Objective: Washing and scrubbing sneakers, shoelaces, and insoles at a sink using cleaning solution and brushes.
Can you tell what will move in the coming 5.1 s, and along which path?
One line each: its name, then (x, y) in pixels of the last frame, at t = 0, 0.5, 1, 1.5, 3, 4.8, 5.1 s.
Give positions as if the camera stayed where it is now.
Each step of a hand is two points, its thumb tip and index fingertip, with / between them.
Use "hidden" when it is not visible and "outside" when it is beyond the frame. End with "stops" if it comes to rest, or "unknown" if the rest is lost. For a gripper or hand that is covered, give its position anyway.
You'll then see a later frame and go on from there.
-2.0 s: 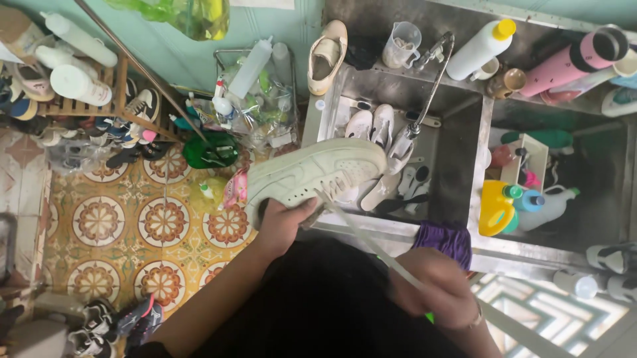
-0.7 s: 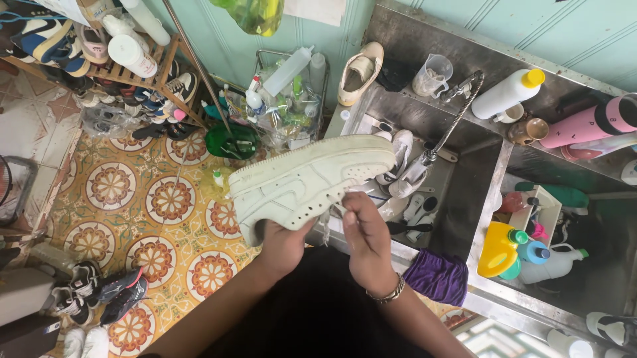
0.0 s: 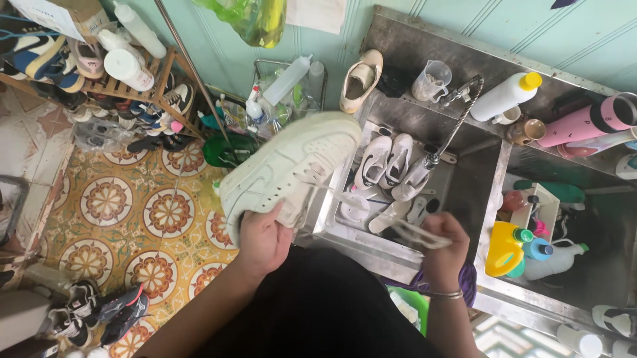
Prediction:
white leather sneaker: (289, 171) (312, 192) (293, 210) (306, 203) (289, 184) (327, 237) (321, 241)
white shoelace: (408, 229) (337, 204) (323, 225) (311, 243) (323, 222) outside outside
left hand: (275, 200)/(280, 178) (300, 229)/(311, 220) (284, 233)/(298, 215) (278, 214)/(292, 195) (267, 206)/(279, 181) (348, 249)/(341, 242) (342, 248)/(332, 241)
right hand: (423, 219)/(429, 222) (338, 202)/(344, 199) (313, 235)/(324, 228) (309, 284)/(320, 273) (332, 223)/(340, 209) outside outside

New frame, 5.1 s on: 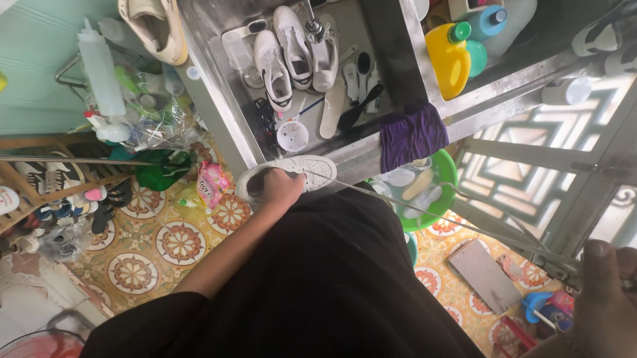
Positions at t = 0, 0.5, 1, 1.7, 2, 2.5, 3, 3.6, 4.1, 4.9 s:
white leather sneaker: (291, 178) (286, 175) (307, 140) (358, 29) stops
white shoelace: (448, 221) hidden hidden (361, 216) (250, 243) (101, 279) (129, 268) (327, 129) (316, 123) (311, 125)
left hand: (303, 175)/(292, 175) (301, 183)/(295, 178) (320, 141)/(317, 136) (368, 257)/(325, 255) (302, 290)/(272, 292) outside outside (310, 167)/(303, 158) (305, 144)/(306, 135) (297, 165)/(310, 171)

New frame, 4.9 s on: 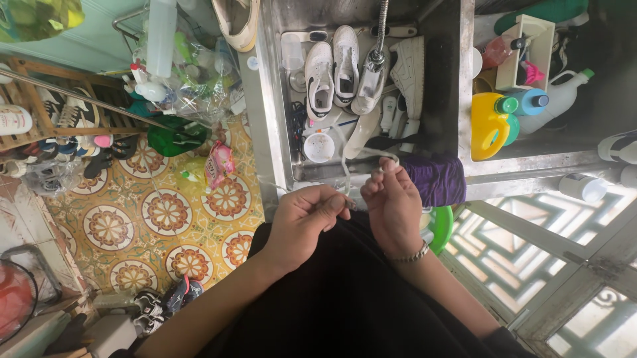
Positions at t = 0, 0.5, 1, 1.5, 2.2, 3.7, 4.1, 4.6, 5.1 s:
white shoelace: (358, 164) (334, 188) (382, 144) (411, 150) (428, 95) (434, 119) (419, 95) (466, 0) (386, 60)
clear plastic measuring cup: outside outside outside outside outside (368, 70) (343, 33) outside outside
left hand: (339, 199)/(347, 206) (322, 190)/(326, 204) (293, 8)/(295, 23) outside outside (369, 89)/(361, 57) (354, 50)/(331, 21) outside (358, 35)/(373, 49)
right hand: (388, 164)/(379, 164) (332, 201)/(334, 164) (384, 144)/(391, 143) (421, 141)/(428, 142) (486, 50)/(469, 60) (463, 95)/(446, 98) (457, 59)/(438, 72) outside outside

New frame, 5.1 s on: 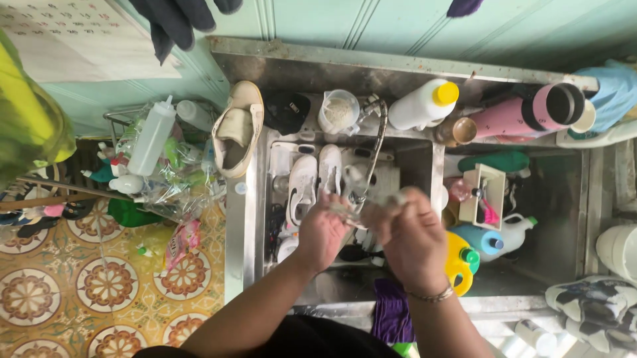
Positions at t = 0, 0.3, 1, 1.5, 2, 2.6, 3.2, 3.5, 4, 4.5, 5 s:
white leather sneaker: (386, 184) (386, 184) (386, 184) (386, 184) (386, 184) (386, 184) (379, 197) stops
white shoelace: (358, 204) (336, 234) (338, 204) (328, 228) (312, 163) (326, 96) (325, 114) stops
white leather sneaker: (353, 182) (353, 182) (353, 182) (353, 182) (353, 182) (353, 182) (346, 198) (347, 201) (339, 246) (367, 246) (343, 259)
white shoelace: hidden hidden hidden hidden hidden hidden hidden hidden (329, 226) (353, 237) (314, 254)
left hand: (332, 203)/(345, 212) (337, 223)/(341, 222) (329, 196)/(342, 197) (324, 207)/(342, 210) (313, 131)/(321, 147) (347, 120)/(353, 101) (339, 237)/(340, 219) (344, 237)/(342, 230) (342, 270)/(336, 263) (329, 265)/(332, 261) (323, 243)/(336, 243)
right hand: (404, 203)/(388, 210) (338, 254)/(338, 245) (340, 207)/(346, 198) (338, 227)/(336, 220) (358, 226)/(364, 225) (365, 218)/(373, 215) (380, 214)/(389, 204) (384, 211)/(388, 213) (352, 225)/(335, 227) (358, 249)/(383, 233) (341, 282)/(359, 231)

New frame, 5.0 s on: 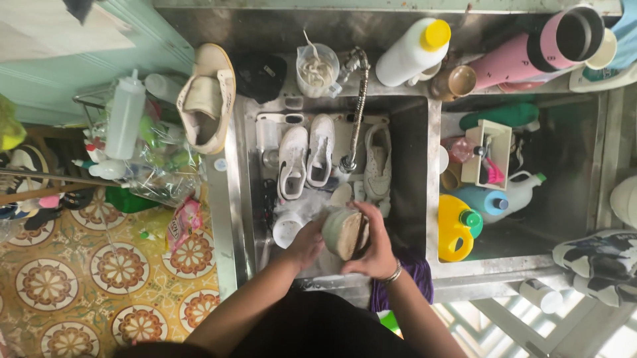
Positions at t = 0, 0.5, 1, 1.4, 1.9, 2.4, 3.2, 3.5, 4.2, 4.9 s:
white shoelace: (317, 70) (317, 70) (317, 70) (317, 70) (314, 166) (389, 189) (398, 156) (398, 155) (396, 153) (367, 139)
clear plastic measuring cup: (317, 71) (317, 71) (317, 71) (315, 71) (313, 167) (389, 191) (397, 158) (398, 157) (397, 155) (367, 141)
white leather sneaker: (345, 232) (293, 253) (254, 260) (229, 249) (228, 244) (234, 240) (232, 244) (231, 246) (230, 246) (243, 248)
white shoelace: (314, 228) (270, 251) (240, 266) (229, 248) (228, 243) (231, 238) (230, 244) (229, 247) (230, 245) (245, 246)
left hand: (323, 216)/(337, 215) (268, 254)/(284, 252) (238, 271)/(241, 267) (230, 258)/(230, 251) (228, 249)/(228, 246) (230, 240)/(226, 237) (228, 247)/(226, 243) (227, 249)/(224, 244) (227, 247)/(223, 246) (242, 250)/(241, 244)
right hand: (342, 258)/(361, 202) (377, 66)/(370, 57) (368, 88)/(369, 79) (304, 95)/(334, 90) (311, 191)/(323, 170) (381, 208)/(390, 200) (387, 171)/(401, 183) (387, 169)/(400, 180) (386, 168)/(399, 179) (360, 167)/(374, 144)

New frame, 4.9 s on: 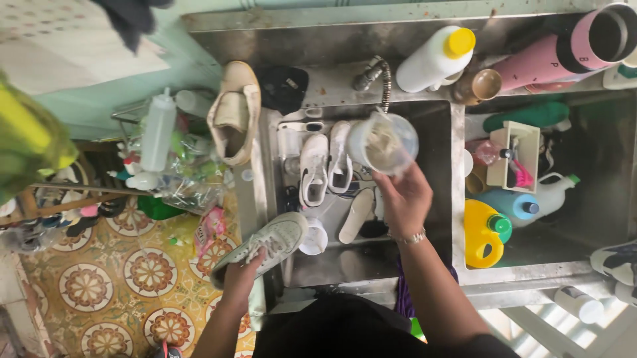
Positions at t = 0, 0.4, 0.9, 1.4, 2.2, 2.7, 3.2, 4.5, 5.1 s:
white shoelace: (383, 142) (327, 90) (328, 87) hidden hidden hidden hidden hidden hidden
clear plastic measuring cup: (383, 144) (326, 93) (322, 98) stops
white leather sneaker: (262, 249) (260, 260) (261, 257) (254, 279) (260, 300) (262, 306) (278, 329) (277, 353) (247, 307)
white shoelace: (264, 247) (263, 259) (262, 255) (252, 290) (259, 311) (271, 311) (330, 314) outside outside
left hand: (261, 250)/(260, 244) (261, 271)/(257, 277) (257, 271)/(260, 258) (254, 309)/(259, 292) (262, 313)/(268, 307) (269, 326)/(274, 315) (273, 349)/(281, 329) outside (253, 337)/(251, 319)
right hand: (376, 170)/(390, 147) (320, 110)/(335, 114) (319, 207)/(331, 198) (248, 302)/(259, 281) (264, 330)/(268, 306) (271, 314)/(277, 309) (385, 303)/(397, 291) outside outside

